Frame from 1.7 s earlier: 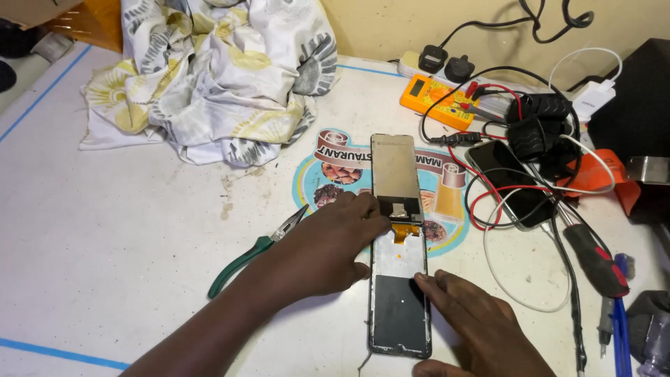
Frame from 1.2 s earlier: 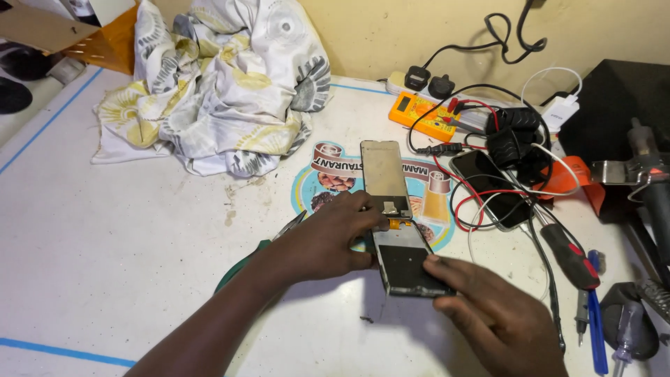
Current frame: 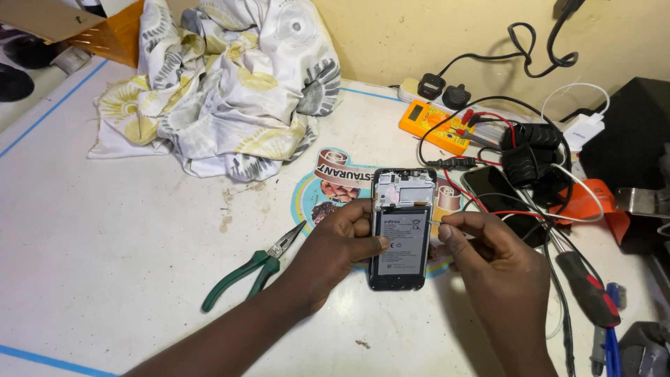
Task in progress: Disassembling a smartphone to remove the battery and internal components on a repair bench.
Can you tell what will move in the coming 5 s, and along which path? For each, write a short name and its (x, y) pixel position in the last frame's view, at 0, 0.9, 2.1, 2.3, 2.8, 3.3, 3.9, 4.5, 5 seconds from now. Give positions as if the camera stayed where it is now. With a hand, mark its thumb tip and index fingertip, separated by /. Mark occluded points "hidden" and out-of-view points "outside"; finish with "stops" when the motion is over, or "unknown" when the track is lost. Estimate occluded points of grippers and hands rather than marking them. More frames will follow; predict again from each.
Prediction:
smartphone body with battery: (401, 229) (399, 236) (409, 242) (410, 244) (413, 240) (409, 243) (417, 256) (416, 264) (420, 268)
silver-backed phone display panel: hidden (372, 232) (379, 194) (380, 195) (378, 196) (384, 199) (391, 204) (396, 207) (400, 206)
thin metal pry tool: (438, 223) (437, 227) (445, 234) (447, 236) (450, 234) (474, 226) (450, 237) (438, 244) (450, 252)
left hand: (387, 244)/(396, 215) (387, 252)/(399, 217) (386, 266)/(403, 238) (386, 266)/(404, 238) (390, 250)/(410, 224) (386, 243)/(402, 230) (399, 252)/(421, 233) (404, 245)/(424, 240) (405, 253)/(428, 234)
right hand: (446, 230)/(444, 226) (445, 239)/(447, 219) (459, 237)/(449, 231) (462, 237)/(451, 231) (466, 242)/(458, 236) (469, 234)/(465, 219) (468, 234)/(471, 225) (452, 251)/(452, 237) (461, 259)/(471, 255)

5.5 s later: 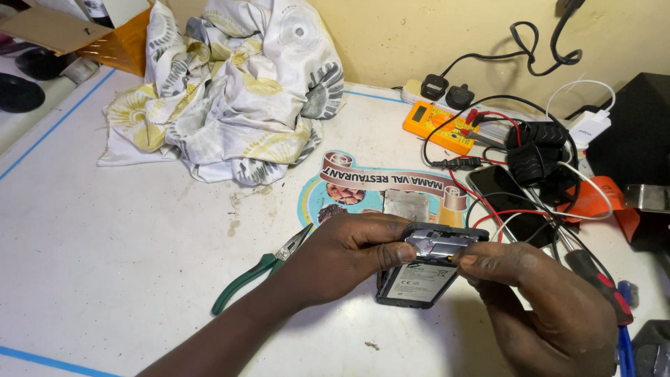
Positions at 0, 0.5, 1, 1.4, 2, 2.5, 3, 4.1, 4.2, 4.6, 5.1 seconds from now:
smartphone body with battery: (427, 266) (426, 264) (427, 264) (431, 265) (430, 267) (431, 265) (431, 265) (411, 257) (407, 257) (404, 248) (403, 251)
thin metal pry tool: (453, 259) (448, 252) (441, 253) (438, 259) (451, 258) (445, 253) (442, 253) (446, 243) (433, 250) (450, 234) (439, 235)
left hand: (411, 250)/(428, 242) (409, 250)/(416, 251) (398, 270)/(427, 239) (402, 270)/(423, 237) (400, 271)/(428, 235) (402, 268)/(425, 240) (403, 270)/(427, 241) (391, 233)/(404, 227) (390, 217)/(398, 225) (375, 208)/(388, 217) (379, 215)/(393, 212)
right hand: (474, 278)/(467, 267) (461, 254)/(472, 250) (458, 256)/(465, 252) (460, 275)/(456, 267) (468, 259)/(484, 253) (464, 254)/(467, 252) (458, 253)/(462, 256) (466, 243)/(476, 237) (450, 253)/(456, 244) (471, 236)/(479, 232) (456, 239)/(461, 240)

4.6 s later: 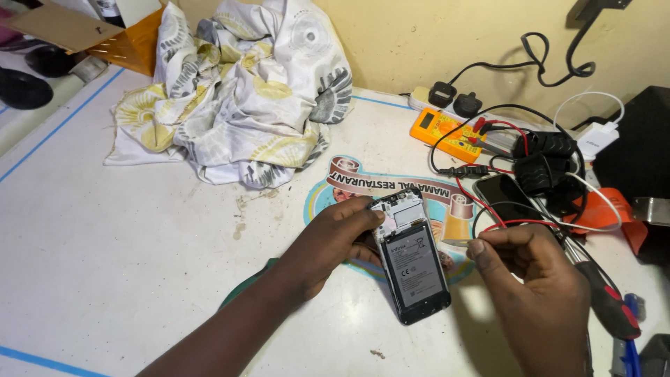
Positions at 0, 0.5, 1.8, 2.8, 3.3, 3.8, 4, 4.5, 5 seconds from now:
thin metal pry tool: (456, 243) (446, 243) (447, 249) (449, 255) (448, 255) (440, 253) stops
left hand: (382, 215)/(395, 224) (387, 222)/(400, 219) (387, 230)/(408, 214) (384, 229)/(401, 215) (382, 226)/(399, 212) (387, 225)/(404, 217) (388, 229)/(405, 217) (381, 234)/(399, 215) (380, 231)/(396, 212)
right hand: (478, 246)/(486, 241) (463, 248)/(468, 249) (463, 253)/(467, 247) (464, 270)/(464, 266) (461, 262)/(466, 262) (449, 262)/(455, 262) (450, 263)/(453, 259) (458, 259)/(463, 255) (453, 256)/(459, 258)

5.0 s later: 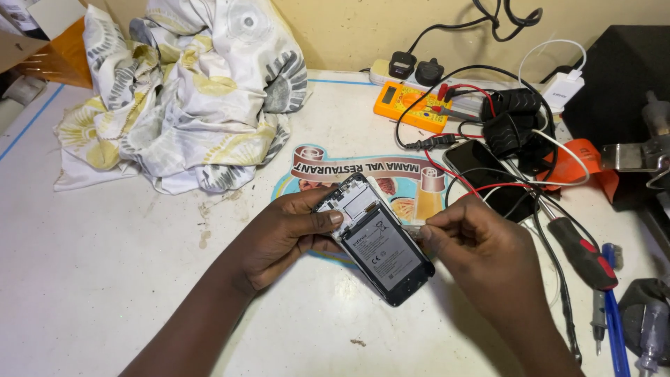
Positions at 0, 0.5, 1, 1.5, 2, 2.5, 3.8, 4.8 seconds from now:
thin metal pry tool: (414, 228) (427, 254) (420, 256) (431, 259) (431, 261) stops
right hand: (423, 232)/(430, 234) (444, 262)/(447, 260) (435, 267)/(433, 264) (444, 261)/(449, 260) (441, 261)/(447, 262) (434, 262)/(436, 264) (437, 268)/(434, 262) (428, 263)/(425, 260)

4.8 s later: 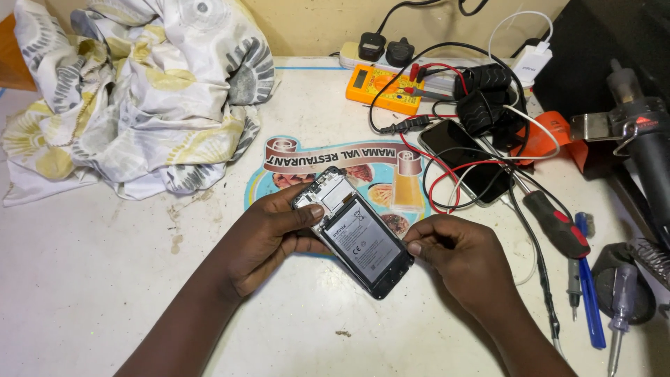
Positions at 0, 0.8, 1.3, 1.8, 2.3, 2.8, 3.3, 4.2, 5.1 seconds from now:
smartphone body with battery: (355, 232) (352, 227) (349, 231) (349, 234) (349, 241) (350, 241) (350, 236) (340, 229) (333, 230)
silver-backed phone display panel: hidden (376, 206) (372, 191) (375, 195) (378, 198) (386, 196) (389, 189) (354, 203) (366, 203)
thin metal pry tool: (408, 246) (413, 251) (410, 250) (410, 258) (411, 266) (411, 270) (409, 257) (393, 250) (382, 257)
left hand: (324, 209)/(338, 190) (312, 208)/(332, 179) (306, 228)/(329, 186) (305, 236)/(339, 193) (299, 242)/(339, 200) (299, 246)/(335, 205) (304, 238)/(335, 199) (309, 197)/(317, 170) (311, 192)/(319, 171)
right hand: (411, 246)/(407, 244) (427, 260)/(420, 256) (425, 258)/(416, 256) (424, 262)/(417, 266) (424, 264)/(418, 272) (424, 267)/(418, 275) (424, 261)/(415, 258) (408, 259)/(407, 274) (392, 263)/(390, 271)

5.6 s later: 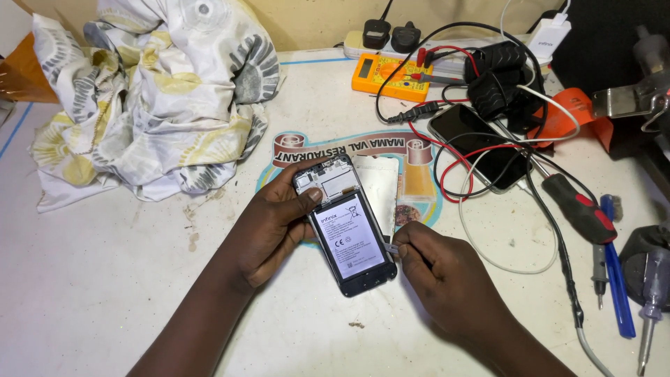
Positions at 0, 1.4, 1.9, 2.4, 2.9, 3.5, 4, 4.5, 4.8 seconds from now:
silver-backed phone display panel: (379, 197) (381, 215) stops
thin metal pry tool: (393, 250) (376, 258) (379, 261) (386, 259) (391, 253) (417, 232) (365, 257) (365, 258) (366, 263)
left hand: (322, 193)/(329, 163) (358, 220)/(342, 164) (352, 204)/(356, 172) (362, 233)/(357, 187) (362, 228)/(353, 185) (346, 211)/(336, 177) (334, 209)/(342, 172) (331, 196)/(347, 176) (331, 196)/(341, 171)
right hand: (403, 250)/(402, 263) (381, 261)/(377, 274) (387, 265)/(391, 280) (393, 258)/(393, 272) (402, 252)/(403, 267) (434, 231)/(432, 251) (382, 265)/(374, 257) (388, 269)/(376, 254) (385, 281)/(373, 267)

